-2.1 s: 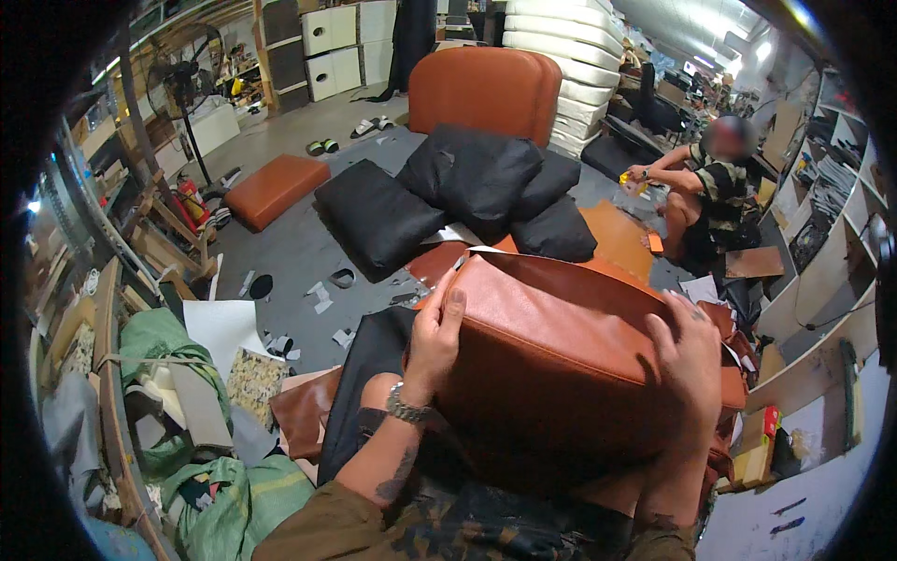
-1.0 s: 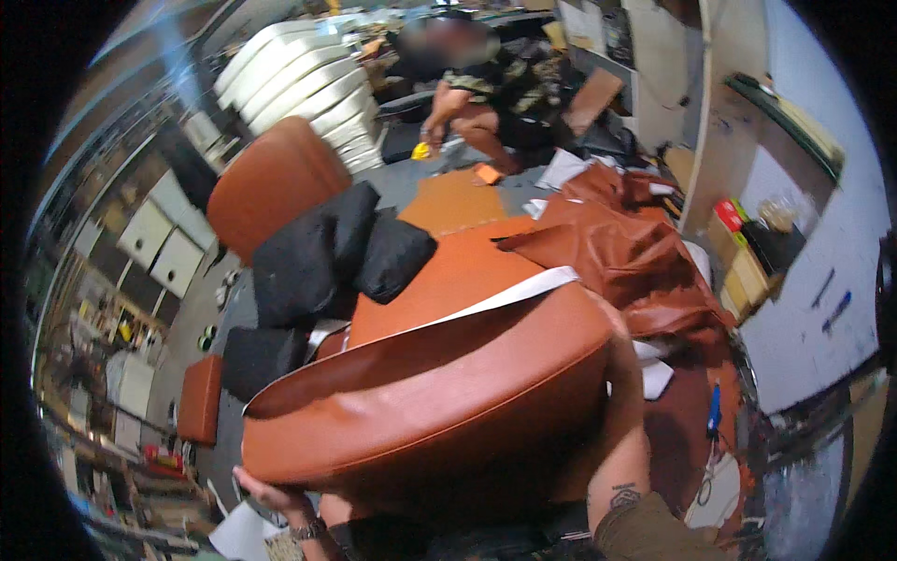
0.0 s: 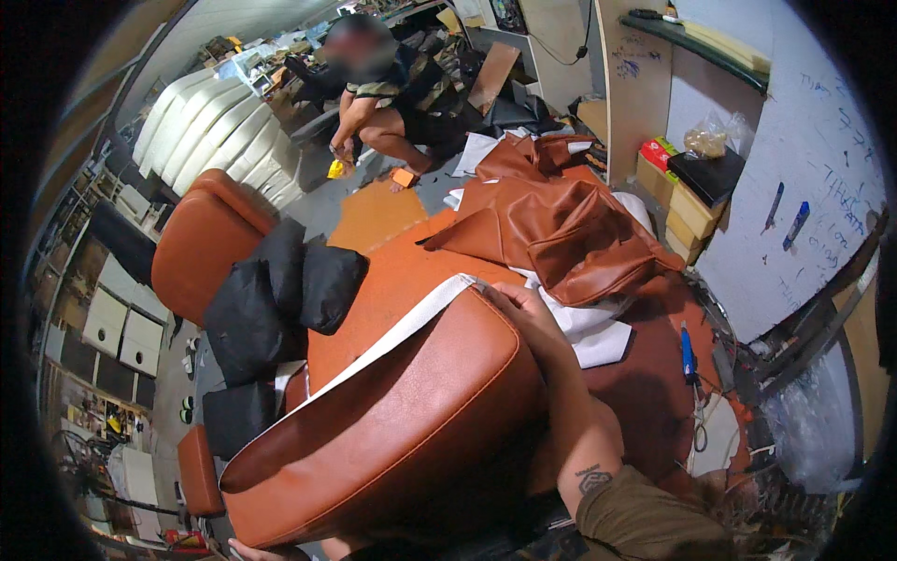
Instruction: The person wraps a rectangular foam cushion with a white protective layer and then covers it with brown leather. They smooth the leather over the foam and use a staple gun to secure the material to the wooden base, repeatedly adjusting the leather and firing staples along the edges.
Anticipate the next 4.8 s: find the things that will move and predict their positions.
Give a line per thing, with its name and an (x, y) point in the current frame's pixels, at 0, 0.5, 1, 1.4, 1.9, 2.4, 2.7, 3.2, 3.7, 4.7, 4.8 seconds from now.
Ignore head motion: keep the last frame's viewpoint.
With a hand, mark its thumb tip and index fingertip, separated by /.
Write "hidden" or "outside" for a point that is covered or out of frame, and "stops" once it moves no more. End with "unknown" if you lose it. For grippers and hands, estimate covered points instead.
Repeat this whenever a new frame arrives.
brown leather cover with white backing: (399, 428) (398, 427) (400, 432) (391, 423) (382, 420) (397, 396) (390, 380) (421, 375) (432, 381) (427, 388) (427, 388)
left hand: (227, 542)/(237, 515) (229, 546)/(235, 519) (232, 545)/(234, 522) (230, 535)/(238, 503) (232, 530)/(235, 496) (319, 498)/(332, 495) (319, 483)/(335, 490) (347, 441)/(361, 441) (352, 458)/(365, 472) (365, 475)/(370, 487) (368, 477)/(372, 489)
right hand: (484, 291)/(471, 305) (486, 284)/(479, 303) (486, 275)/(476, 288) (531, 276)/(519, 282) (541, 284)/(523, 296) (532, 302)/(519, 308) (521, 308)/(507, 319) (513, 314)/(516, 329) (540, 331)/(555, 337) (549, 393)/(559, 398) (551, 396)/(562, 400)

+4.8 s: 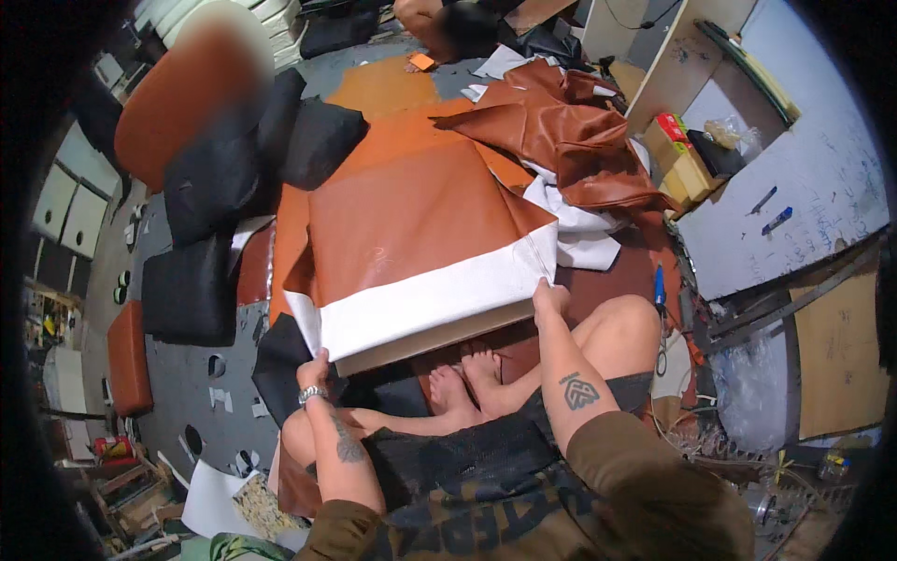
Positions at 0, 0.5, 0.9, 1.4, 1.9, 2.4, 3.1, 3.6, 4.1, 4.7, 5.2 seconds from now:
brown leather cover with white backing: (416, 250) (418, 247) (417, 243) (414, 221) (473, 97) (423, 56) (379, 176) (369, 273) (380, 269) (371, 282) (389, 276)
white foam cushion: (435, 338) hidden hidden hidden (507, 123) (474, 29) (392, 85) (294, 198) (326, 178) (319, 193) (339, 191)
left hand: (328, 347)/(327, 364) (340, 357)/(346, 366) (334, 357)/(336, 365) (317, 321)/(324, 330) (364, 153)/(374, 161) (533, 106)/(503, 132) (477, 266)/(446, 244) (226, 323)/(219, 314) (210, 269)/(214, 261) (226, 341)/(221, 328) (233, 337)/(225, 326)
right hand: (539, 283)/(545, 291) (546, 293)/(547, 301) (548, 294)/(543, 307) (558, 231)/(552, 246) (422, 142)/(493, 137) (450, 82)/(488, 41) (517, 199)/(474, 111) (468, 213)/(377, 174) (490, 209)/(445, 141) (485, 187)/(518, 120) (533, 200)/(530, 176)

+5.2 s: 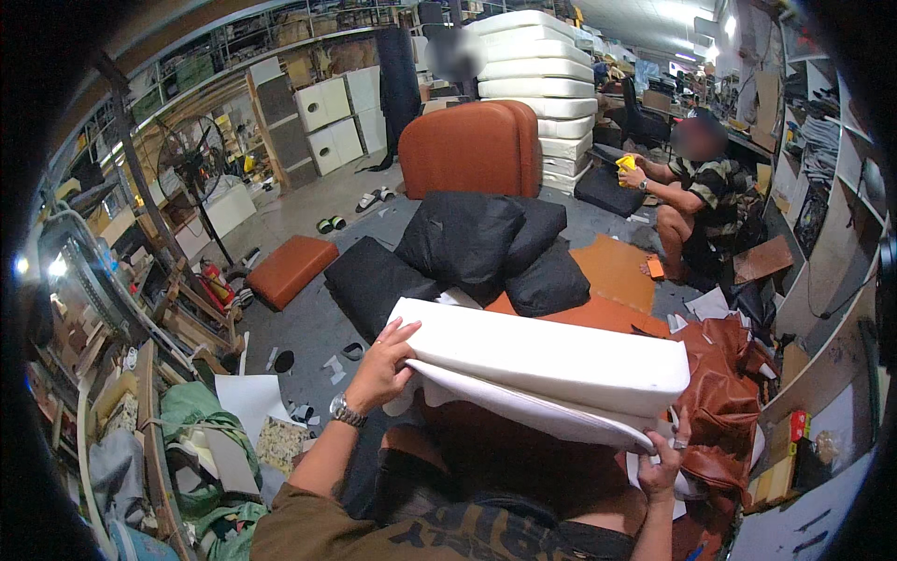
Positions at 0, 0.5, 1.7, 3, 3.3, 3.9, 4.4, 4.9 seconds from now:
brown leather cover with white backing: (526, 428) (532, 421) (593, 428) (611, 434) (612, 425) (533, 420) (587, 414) (602, 411)
white foam cushion: (540, 358) (553, 351) (551, 355) (559, 360) (555, 350) (534, 342) (515, 338) (512, 338)
left hand: (408, 370)/(410, 361) (388, 359)/(390, 356) (608, 401)/(614, 371) (619, 400)/(616, 391) (624, 385)/(628, 371) (616, 417)/(647, 378) (618, 368)/(645, 328) (625, 359)/(640, 329)
right hand: (642, 446)/(652, 429) (649, 415)/(661, 410) (658, 394)/(665, 392) (666, 389)/(676, 357) (664, 364)/(662, 351) (669, 352)/(666, 345) (662, 352)/(663, 345) (628, 397)/(659, 382)

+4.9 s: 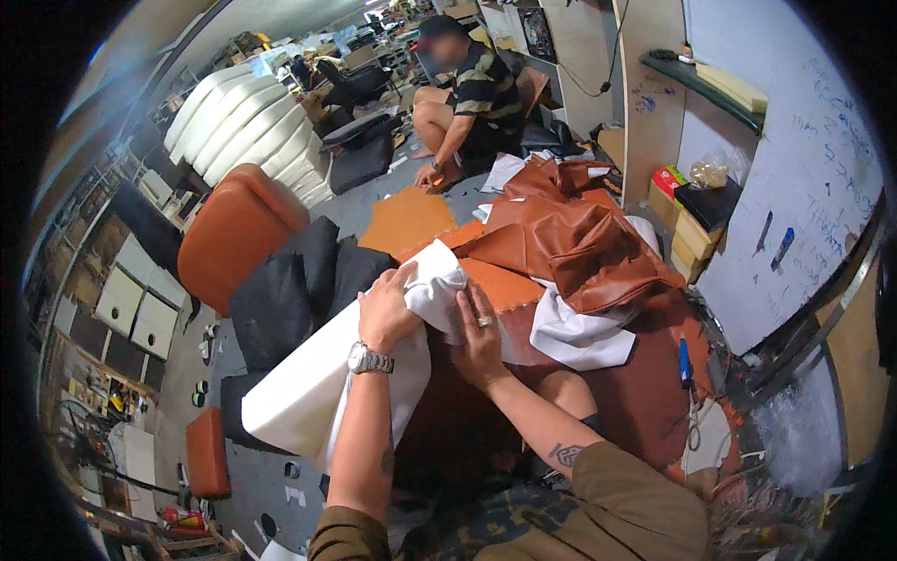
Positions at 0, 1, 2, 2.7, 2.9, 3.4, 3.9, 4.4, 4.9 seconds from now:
brown leather cover with white backing: (442, 358) (460, 375) (467, 378) (444, 381) (449, 382) (405, 448) (396, 451) (380, 476) (365, 498)
white foam cushion: (315, 379) (310, 422) (322, 421) (346, 364) (348, 360) (334, 412) (318, 419) (323, 441) (308, 429)
left hand: (420, 303)/(412, 267) (436, 279)/(422, 298) (429, 255)/(423, 270) (422, 485)/(393, 478) (456, 470)/(408, 453) (315, 485)/(316, 477) (339, 497)/(325, 491) (313, 498)/(303, 494) (337, 475)/(310, 470)
right hand: (451, 327)/(459, 294) (461, 272)/(459, 282) (491, 323)/(492, 278) (394, 262)/(412, 255) (397, 262)/(417, 254) (424, 307)/(425, 289) (324, 386)/(324, 371) (325, 394)/(326, 358) (379, 481)/(337, 439)

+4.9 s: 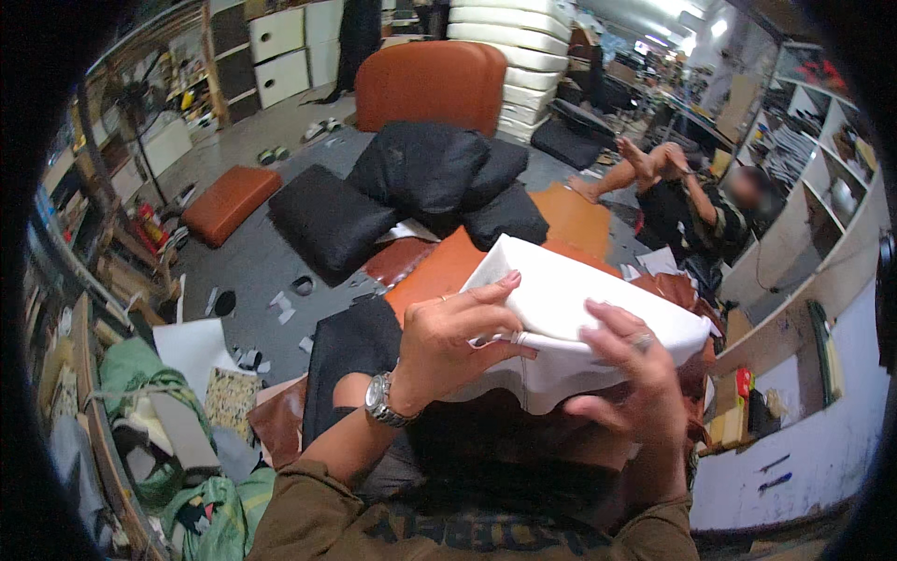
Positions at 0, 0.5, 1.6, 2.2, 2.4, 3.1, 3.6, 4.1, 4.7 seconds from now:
brown leather cover with white backing: (540, 393) (587, 414) (586, 369) (621, 350) (635, 356) (619, 368) (603, 371) (580, 350) (563, 344)
white foam cushion: (561, 295) (645, 307) hidden hidden hidden hidden hidden hidden hidden
left hand: (516, 350)/(508, 324) (616, 373)/(613, 324) (614, 327)/(639, 299) (607, 310)/(638, 278) (617, 294)/(636, 278) (562, 315)/(576, 274) (548, 319)/(569, 308) (523, 233)/(530, 225) (486, 231)/(475, 221)
right hand: (572, 387)/(589, 327) (614, 359)/(632, 312) (658, 277)/(656, 213) (647, 244)/(652, 201) (647, 264)/(653, 213) (600, 351)/(637, 323) (634, 305)/(625, 276) (595, 239)/(594, 244) (557, 227)/(566, 226)

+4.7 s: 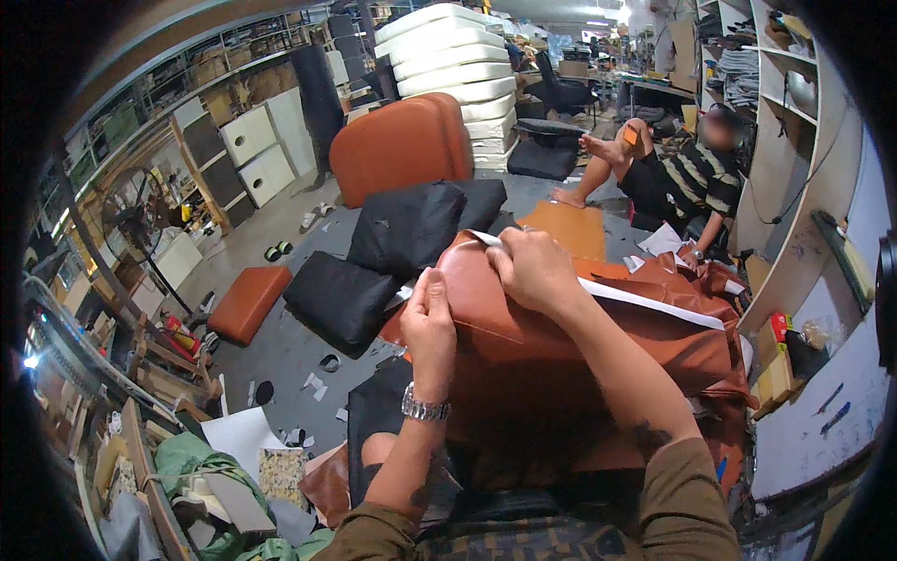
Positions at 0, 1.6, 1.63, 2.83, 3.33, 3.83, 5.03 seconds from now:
brown leather cover with white backing: (540, 358) (518, 257) (519, 256) (507, 306) (504, 299) (505, 303) (492, 310)
left hand: (433, 279)/(430, 272) (544, 308)/(491, 274) (530, 297)/(485, 266) (469, 301)/(472, 325) (478, 324)/(464, 361) (457, 334)/(461, 359) (451, 368)/(448, 345)
right hand: (497, 253)/(511, 248) (566, 224)/(557, 247) (560, 215)/(548, 237) (530, 328)/(534, 354) (523, 328)/(519, 335) (527, 341)/(520, 354) (528, 282)/(518, 300)

